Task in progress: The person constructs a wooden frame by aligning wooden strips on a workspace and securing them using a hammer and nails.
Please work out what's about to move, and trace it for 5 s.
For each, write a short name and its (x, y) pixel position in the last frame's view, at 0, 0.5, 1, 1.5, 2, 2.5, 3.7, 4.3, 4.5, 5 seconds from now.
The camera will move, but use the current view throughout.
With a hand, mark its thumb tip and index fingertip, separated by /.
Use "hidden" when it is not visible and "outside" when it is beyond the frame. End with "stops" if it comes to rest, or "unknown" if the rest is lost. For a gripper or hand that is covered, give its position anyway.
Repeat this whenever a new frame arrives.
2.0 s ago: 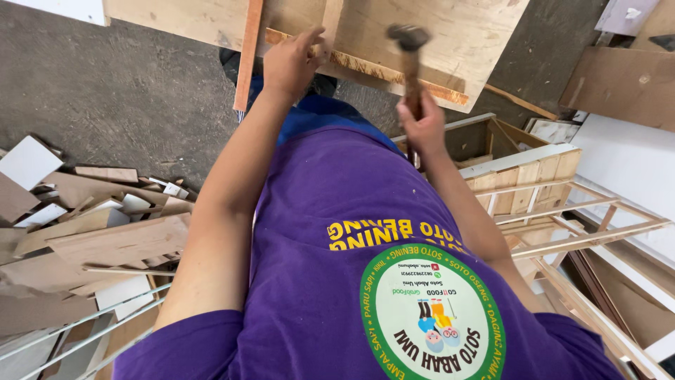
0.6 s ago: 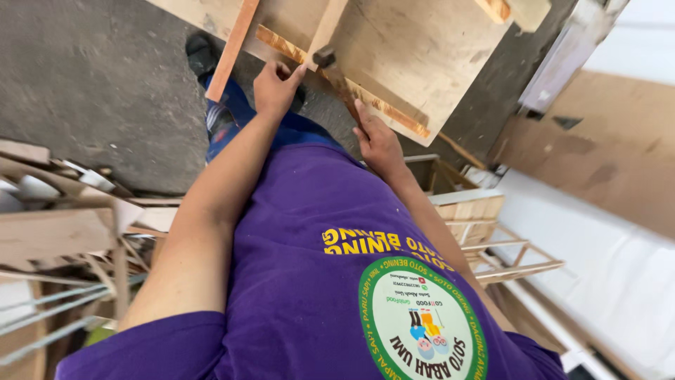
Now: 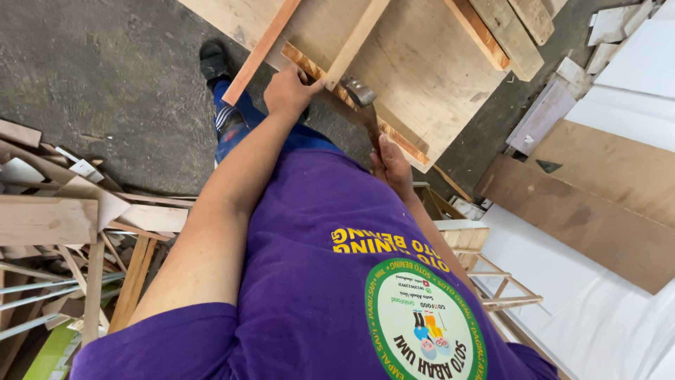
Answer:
hammer with wooden handle: (369, 121) (352, 108) (355, 104) (351, 102) (347, 100) (367, 104) (347, 104) (356, 96) (349, 101) (363, 97)
H-shaped wooden frame: (366, 26) (363, 20) (363, 16) (362, 16) (361, 13) (359, 20) (363, 16) stops
left hand: (323, 85)/(301, 87) (321, 82)/(306, 89) (320, 77)/(308, 96) (321, 76)/(308, 95) stops
right hand: (371, 154)/(379, 133) (366, 147)/(365, 121) (368, 146)/(369, 119) (366, 141)/(366, 113) (366, 142)/(364, 114) (375, 140)/(380, 115) (370, 139)/(368, 113) (368, 138)/(371, 112) (370, 138)/(365, 109) (375, 138)/(375, 112)

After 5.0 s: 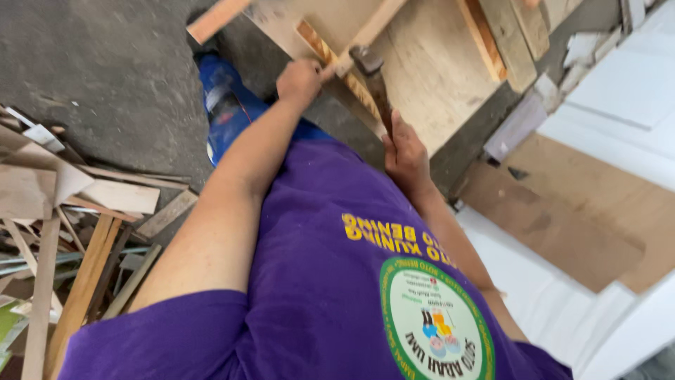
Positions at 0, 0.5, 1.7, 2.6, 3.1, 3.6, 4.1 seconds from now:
hammer with wooden handle: (380, 95) (365, 97) (405, 128) (343, 172) (322, 175) (338, 184) (336, 180)
H-shaped wooden frame: (385, 13) (381, 13) (391, 25) (405, 40) (408, 39) (402, 5) (407, 6)
left hand: (333, 68)/(320, 83) (333, 68)/(319, 86) (318, 77)/(298, 90) (341, 75)/(356, 64) (353, 58)/(371, 50) (328, 39)/(346, 31) (333, 25)/(352, 20)
right hand: (385, 137)/(392, 111) (380, 136)/(385, 109) (392, 155)/(411, 136) (326, 185)/(336, 185) (302, 188)/(305, 192) (318, 195)/(320, 198) (319, 194)/(332, 193)

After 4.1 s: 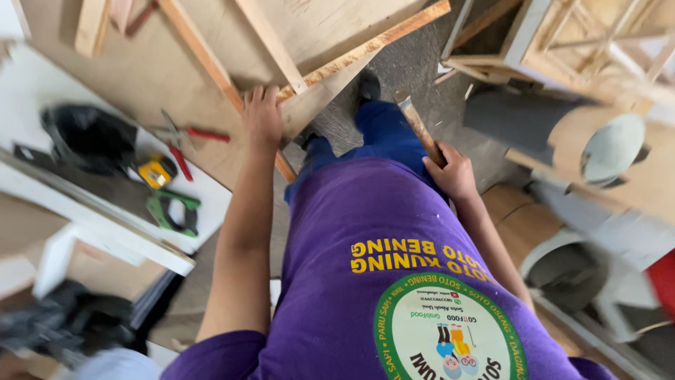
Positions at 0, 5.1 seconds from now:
hammer with wooden handle: (422, 134) (296, 105)
right hand: (426, 160)/(435, 141) (338, 96)/(301, 95)

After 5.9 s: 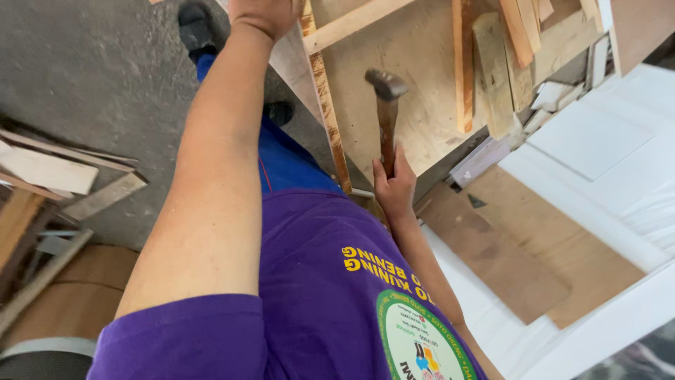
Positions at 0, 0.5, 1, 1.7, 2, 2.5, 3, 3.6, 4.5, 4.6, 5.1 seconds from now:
hammer with wooden handle: (387, 127) (401, 235) (382, 241) (369, 194) (366, 199) (357, 204) (361, 140) (362, 110) (359, 118) (371, 108) (383, 105)
H-shaped wooden frame: hidden (421, 85) (421, 85) (421, 85) (389, 38) (358, 29) (351, 39) (352, 71) (348, 73) (353, 75) (346, 72)
right hand: (376, 160)/(394, 140) (384, 249)/(390, 251) (366, 249)/(369, 253) (341, 192)/(351, 206) (339, 188)/(347, 203) (344, 197)/(343, 208) (350, 163)/(367, 151) (351, 150)/(368, 127) (348, 151)/(363, 125) (353, 148)/(379, 124) (365, 153)/(391, 135)

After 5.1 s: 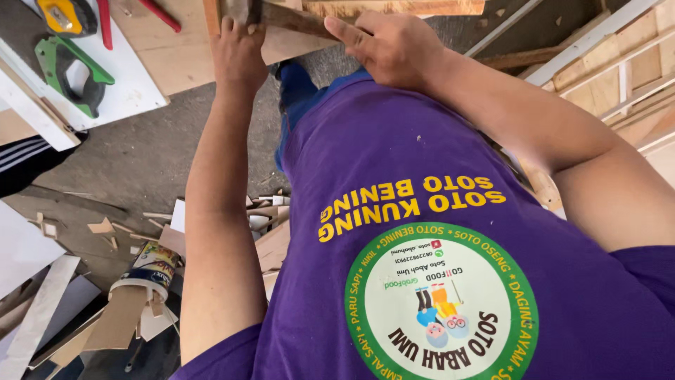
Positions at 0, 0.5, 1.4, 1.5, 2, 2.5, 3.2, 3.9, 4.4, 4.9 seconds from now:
hammer with wooden handle: (301, 21) (301, 29) (352, 27) (347, 29) (362, 16) outside (261, 1) outside (115, 6) (115, 6)
H-shaped wooden frame: (293, 3) (314, 9) (293, 19) (296, 18) (292, 6) outside outside outside outside outside
left hand: (254, 53)/(264, 33) (251, 54)/(262, 28) (249, 62)/(262, 22) (250, 61)/(263, 24) (249, 58)/(261, 21) (278, 91)/(275, 63) (284, 77)/(276, 58) (180, 27)/(161, 27) (241, 65)/(229, 37) (244, 61)/(225, 18)
right hand: (359, 53)/(336, 27) (363, 48)/(343, 25) (376, 48)/(371, 15) (375, 47)/(369, 18) (388, 43)/(383, 4) outside (249, 52)/(249, 47) (395, 51)/(390, 23) (398, 52)/(390, 33) (442, 17)/outside

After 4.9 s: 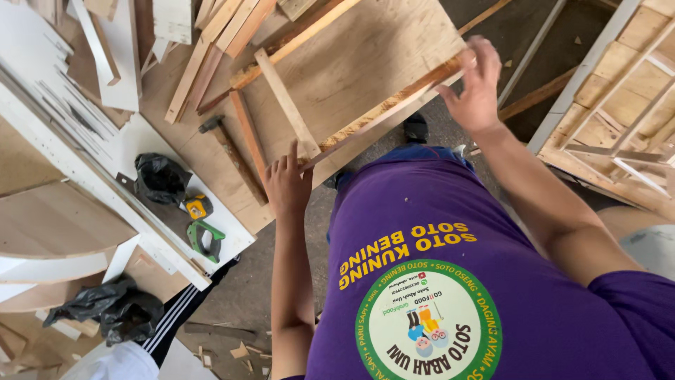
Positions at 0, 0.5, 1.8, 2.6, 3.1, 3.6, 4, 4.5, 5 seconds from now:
H-shaped wooden frame: (285, 102) (296, 53) (409, 7) (433, 6) (434, 14) stops
left hand: (310, 166)/(295, 146) (290, 102)/(279, 75) (436, 92)/(434, 88) (436, 94)/(431, 84) (435, 95)/(424, 88) (433, 96)/(427, 89) (437, 93)/(429, 88) stops
right hand: (436, 93)/(449, 59) (490, 108)/(498, 95) outside (600, 2)/(586, 11) (603, 7)/(591, 15) (605, 11)/(591, 18) (601, 13)/(589, 19) (599, 15)/(586, 21) (596, 18)/(584, 23)

